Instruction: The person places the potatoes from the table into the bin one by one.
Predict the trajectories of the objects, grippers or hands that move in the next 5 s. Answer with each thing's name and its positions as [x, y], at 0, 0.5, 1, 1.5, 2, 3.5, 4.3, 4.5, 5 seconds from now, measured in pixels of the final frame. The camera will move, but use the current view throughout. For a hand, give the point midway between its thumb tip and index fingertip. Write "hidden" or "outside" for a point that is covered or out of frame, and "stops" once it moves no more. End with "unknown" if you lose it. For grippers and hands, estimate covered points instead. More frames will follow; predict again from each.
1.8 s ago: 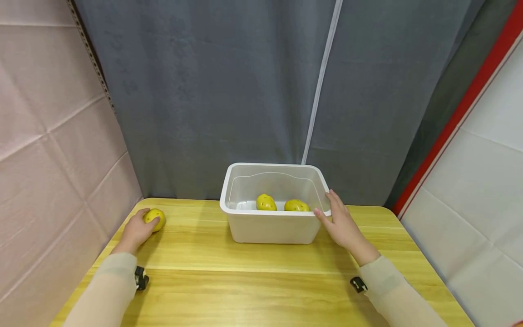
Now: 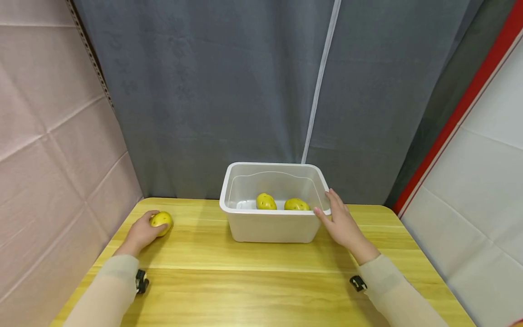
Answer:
yellow potato: [161, 223] [164, 225] [165, 226] [168, 228] [170, 229] [184, 228] [188, 229] stops
left hand: [160, 220] [163, 221] [164, 223] [167, 225] [170, 226] [184, 226] [189, 227] stops

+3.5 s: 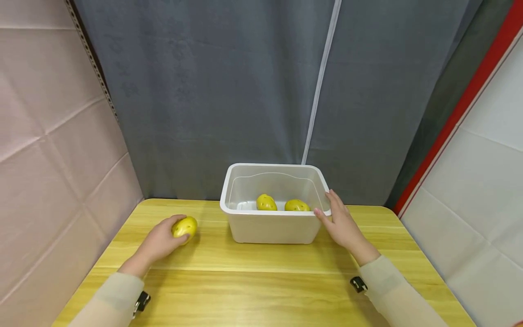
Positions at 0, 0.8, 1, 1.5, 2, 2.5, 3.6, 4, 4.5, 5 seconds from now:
yellow potato: [185, 229] [189, 230] [189, 229] [190, 227] [191, 223] [190, 218] [192, 203] [195, 198] [200, 191] [206, 187]
left hand: [185, 227] [190, 228] [191, 228] [191, 226] [191, 223] [191, 218] [195, 203] [198, 198] [203, 191] [209, 187]

